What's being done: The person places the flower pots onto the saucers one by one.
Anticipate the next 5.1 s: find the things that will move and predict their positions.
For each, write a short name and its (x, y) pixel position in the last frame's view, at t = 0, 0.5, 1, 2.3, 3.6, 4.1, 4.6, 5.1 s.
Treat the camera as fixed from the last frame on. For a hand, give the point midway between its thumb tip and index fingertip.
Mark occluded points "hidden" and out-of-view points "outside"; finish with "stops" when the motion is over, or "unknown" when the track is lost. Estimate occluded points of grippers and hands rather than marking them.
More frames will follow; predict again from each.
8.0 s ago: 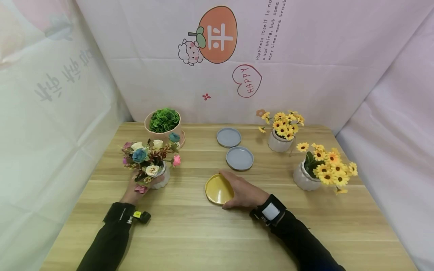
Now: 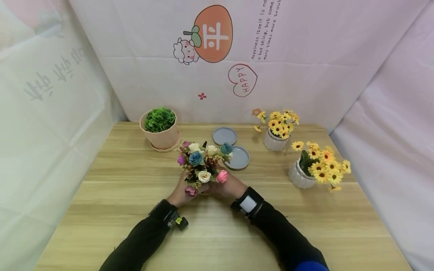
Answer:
white pot of multicolored roses: (204, 169) (202, 165) (198, 159) (194, 147) (187, 136) (185, 134) stops
right hand: (203, 177) (202, 173) (198, 167) (195, 159) (193, 155) stops

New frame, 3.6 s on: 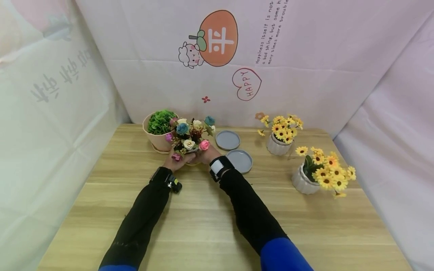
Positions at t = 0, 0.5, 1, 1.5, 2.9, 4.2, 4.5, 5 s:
left hand: (195, 146) (194, 142) (193, 140) (191, 140) (233, 165) (244, 160) stops
right hand: (196, 158) (195, 154) (195, 153) (194, 156) (284, 140) (288, 132) stops

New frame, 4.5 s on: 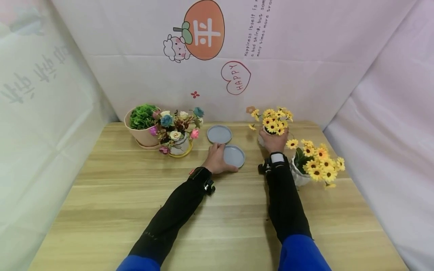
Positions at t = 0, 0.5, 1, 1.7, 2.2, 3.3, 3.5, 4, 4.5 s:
gray saucer: (233, 157) (231, 158) (229, 162) (227, 166) (225, 170) (216, 189) (214, 192) stops
white pot of small yellow daisies: (273, 129) (273, 129) (273, 129) (273, 129) (273, 129) (273, 130) (273, 129) (270, 133) (266, 136)
left hand: (236, 155) (235, 156) (233, 159) (230, 165) (228, 170) (220, 188) (218, 190) stops
right hand: (278, 125) (280, 126) (280, 125) (280, 126) (280, 127) (280, 128) (280, 128) (277, 129) (272, 133)

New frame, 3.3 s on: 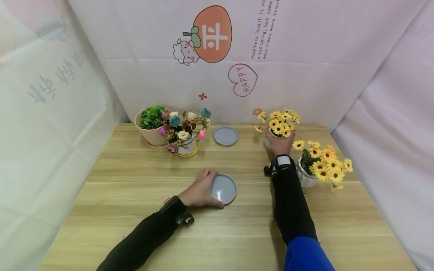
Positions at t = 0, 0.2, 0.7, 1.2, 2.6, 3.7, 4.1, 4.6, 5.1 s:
white pot of small yellow daisies: (279, 131) (279, 131) (276, 134) (272, 137) (260, 151) (251, 159) (250, 160) (248, 161) (244, 162)
right hand: (286, 129) (286, 130) (283, 131) (278, 135) (256, 149) (249, 158) (247, 159) (246, 160) (242, 161)

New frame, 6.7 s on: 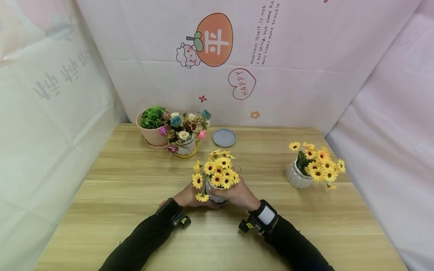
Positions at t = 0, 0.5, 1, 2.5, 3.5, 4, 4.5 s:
white pot of small yellow daisies: (218, 178) (217, 179) (216, 180) (204, 176) (183, 169) (173, 166) (165, 162)
left hand: (224, 189) (226, 191) (220, 187) (202, 186) (189, 180) (181, 180) (175, 177)
right hand: (215, 179) (214, 180) (212, 188) (205, 186) (188, 180) (181, 177) (175, 175)

